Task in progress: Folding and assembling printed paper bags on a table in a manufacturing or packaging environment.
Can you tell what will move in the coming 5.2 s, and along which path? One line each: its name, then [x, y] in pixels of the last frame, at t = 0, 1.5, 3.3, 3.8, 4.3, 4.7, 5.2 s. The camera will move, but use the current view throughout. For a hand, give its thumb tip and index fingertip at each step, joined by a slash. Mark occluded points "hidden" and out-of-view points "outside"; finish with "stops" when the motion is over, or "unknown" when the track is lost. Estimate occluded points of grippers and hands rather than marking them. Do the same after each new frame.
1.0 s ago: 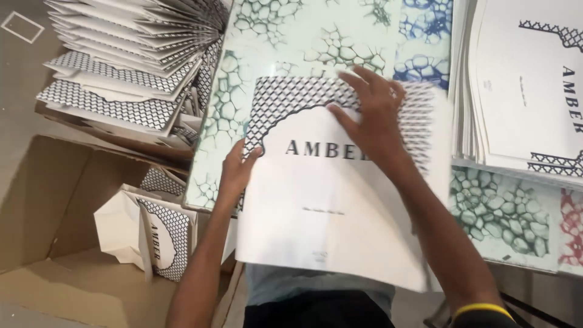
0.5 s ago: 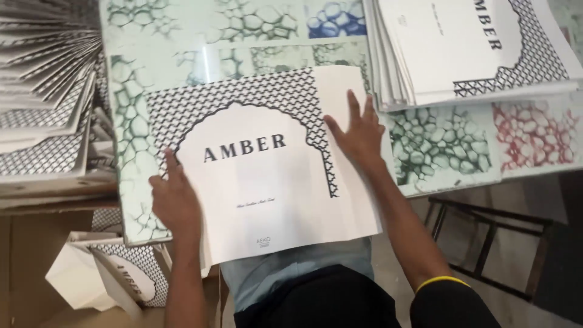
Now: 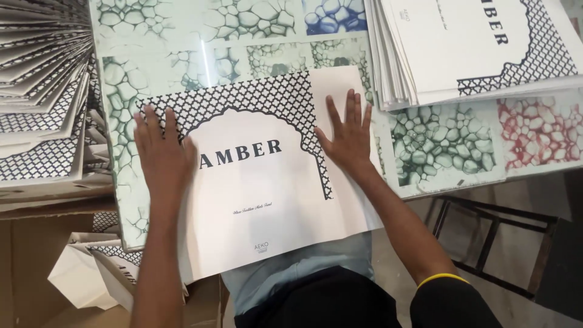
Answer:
flat white AMBER paper bag: [262, 171] [264, 160] [287, 170] [287, 170] [287, 170] [259, 163] [251, 173]
left hand: [187, 136]/[165, 109] [188, 125]/[156, 95] unknown
right hand: [314, 131]/[333, 95] [328, 157]/[352, 121] outside/[241, 300] unknown

